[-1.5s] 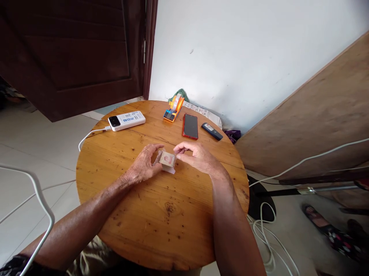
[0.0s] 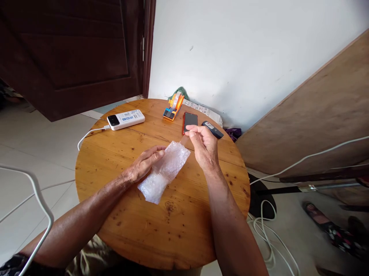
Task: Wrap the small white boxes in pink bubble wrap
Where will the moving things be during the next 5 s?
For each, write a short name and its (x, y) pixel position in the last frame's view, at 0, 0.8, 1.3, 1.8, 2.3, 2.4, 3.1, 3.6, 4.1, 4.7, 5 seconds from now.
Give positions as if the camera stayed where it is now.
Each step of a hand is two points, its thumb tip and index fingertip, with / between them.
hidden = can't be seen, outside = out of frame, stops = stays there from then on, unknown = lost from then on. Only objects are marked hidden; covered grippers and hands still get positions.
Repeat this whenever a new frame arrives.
small white box with red logo: (161, 176) (163, 170) (164, 167) (164, 167) (164, 167) (164, 167) (164, 167) (164, 167) (164, 167) (162, 167) (181, 163)
pink bubble wrap sheet: (164, 172) (159, 172) (172, 157) (174, 160) (166, 154) (164, 154) (165, 177) (168, 168) (167, 168) (164, 166) (165, 158)
left hand: (166, 154)/(169, 154) (167, 156)/(160, 160) (154, 142)/(149, 136) (164, 157)/(161, 152) (146, 144)/(142, 132) (149, 144)/(143, 134) (148, 155)/(150, 144) (145, 156)/(150, 140) stops
right hand: (190, 132)/(188, 132) (161, 153)/(178, 163) (193, 153)/(196, 161) (182, 145)/(187, 139) (185, 141)/(186, 132) (178, 150)/(177, 144) (182, 158)/(190, 166) (188, 147)/(187, 133) (189, 145)/(192, 132) (168, 162)/(169, 142) (182, 167)/(185, 148)

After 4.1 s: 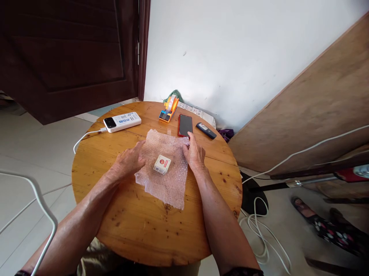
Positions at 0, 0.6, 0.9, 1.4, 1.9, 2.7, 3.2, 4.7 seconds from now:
small white box with red logo: (162, 164) (160, 166) (178, 162) (207, 169) (212, 170) stops
pink bubble wrap sheet: (164, 168) (161, 166) (161, 159) (163, 157) (161, 159) (166, 164) (166, 163) (163, 161)
left hand: (141, 159)/(144, 142) (144, 159)/(145, 141) (144, 158)/(144, 141) (144, 158)/(144, 140) (145, 158)/(146, 141) (153, 164)/(159, 155) (159, 181)/(158, 164) (152, 177)/(153, 158)
right hand: (184, 145)/(187, 133) (165, 162)/(165, 143) (178, 166)/(181, 148) (202, 163)/(200, 152) (173, 170)/(172, 163) (172, 171)/(174, 166) (181, 167)/(183, 165) (179, 162)/(176, 157)

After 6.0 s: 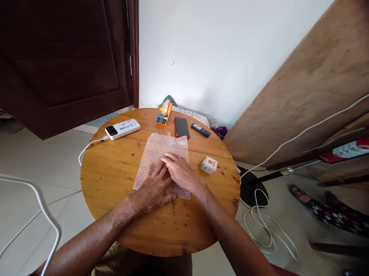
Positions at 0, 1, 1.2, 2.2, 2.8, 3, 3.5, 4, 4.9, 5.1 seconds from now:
small white box with red logo: (209, 165) (182, 156) (168, 161) stops
pink bubble wrap sheet: (163, 163) (167, 165) (167, 165) (167, 165) (167, 164) (168, 165) (167, 159) (167, 162) (164, 155) (164, 153)
left hand: (175, 197)/(180, 173) (154, 168)/(156, 154) (149, 165)/(153, 157) (147, 166)/(153, 161) (150, 166)/(153, 161) (154, 168)/(154, 159) (156, 172)/(157, 160) (155, 172)/(156, 161) (157, 165)/(159, 166) (157, 163)/(158, 165)
right hand: (170, 163)/(162, 159) (182, 164)/(182, 148) (170, 168)/(167, 153) (171, 169)/(168, 154) (174, 173)/(171, 173) (173, 168)/(174, 164) (172, 167)/(167, 156) (174, 193)/(172, 179) (175, 176)/(173, 165) (177, 167)/(175, 167)

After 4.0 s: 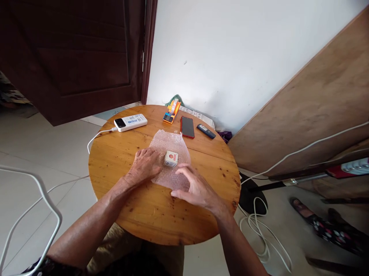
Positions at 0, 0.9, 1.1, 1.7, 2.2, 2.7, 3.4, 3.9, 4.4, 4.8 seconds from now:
small white box with red logo: (171, 159) (171, 159) (171, 159) (171, 158) (170, 162) (170, 165) (169, 166) (168, 166) (166, 165) hidden
pink bubble wrap sheet: (170, 159) (168, 151) (169, 149) (169, 150) (171, 154) (171, 156) (172, 157) (172, 154) (170, 153) (164, 154)
left hand: (158, 166)/(160, 157) (161, 160)/(163, 161) (161, 158)/(162, 159) (164, 159)/(164, 159) (167, 160)/(164, 164) (165, 161)/(164, 164) (164, 160)/(164, 162) (164, 161)/(165, 157) (161, 158)/(160, 151) (147, 157)/(148, 150)
right hand: (175, 188)/(175, 175) (177, 172)/(176, 162) (180, 163)/(178, 163) (177, 159)/(177, 160) (177, 161)/(177, 163) (178, 162)/(178, 165) (177, 162)/(178, 165) (177, 163)/(171, 164) (166, 170)/(168, 166) (166, 170)/(165, 163)

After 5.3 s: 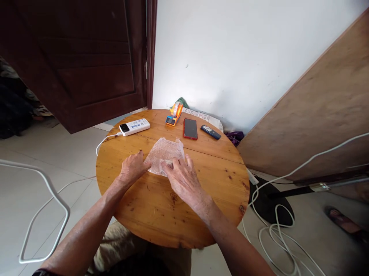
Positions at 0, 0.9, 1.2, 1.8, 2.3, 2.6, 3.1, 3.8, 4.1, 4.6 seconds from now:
pink bubble wrap sheet: (164, 155) (175, 151) (178, 155) (180, 162) (178, 159) (176, 157) (172, 155) (170, 153) (170, 153) (171, 156)
left hand: (148, 162)/(144, 159) (166, 170)/(170, 174) (169, 167)/(171, 169) (169, 168)/(174, 168) (169, 172)/(176, 169) (170, 174)/(177, 171) (170, 170)/(177, 163) (169, 166)/(170, 161) (169, 167)/(169, 168) (168, 170)/(171, 169)
right hand: (173, 171)/(162, 163) (171, 171)/(169, 164) (178, 175)/(172, 162) (190, 172)/(196, 161) (185, 170)/(189, 158) (179, 165)/(183, 155) (174, 160)/(179, 154) (173, 173)/(170, 155) (178, 172)/(172, 152) (175, 155)/(171, 157)

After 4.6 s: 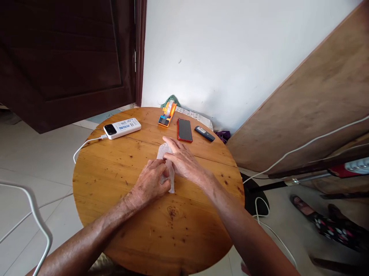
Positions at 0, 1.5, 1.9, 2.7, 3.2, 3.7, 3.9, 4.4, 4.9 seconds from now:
small white box with red logo: hidden hidden hidden (166, 184) (166, 181) (164, 176) (166, 174) stops
pink bubble wrap sheet: (166, 163) (166, 163) (169, 165) (163, 186) (167, 177) (165, 172) stops
left hand: (164, 179)/(167, 178) (165, 180)/(173, 172) (164, 178)/(165, 174) (151, 190)/(166, 170) (165, 176)/(165, 175) (165, 171)/(163, 165) (164, 174)/(160, 151) (164, 171)/(159, 149) (164, 169)/(160, 150)
right hand: (171, 161)/(166, 164) (167, 150)/(173, 151) (172, 160)/(175, 161) (172, 195)/(163, 195) (174, 174)/(172, 174) (168, 174)/(169, 157) (169, 170)/(170, 156) (167, 160)/(169, 151) (170, 155)/(171, 148)

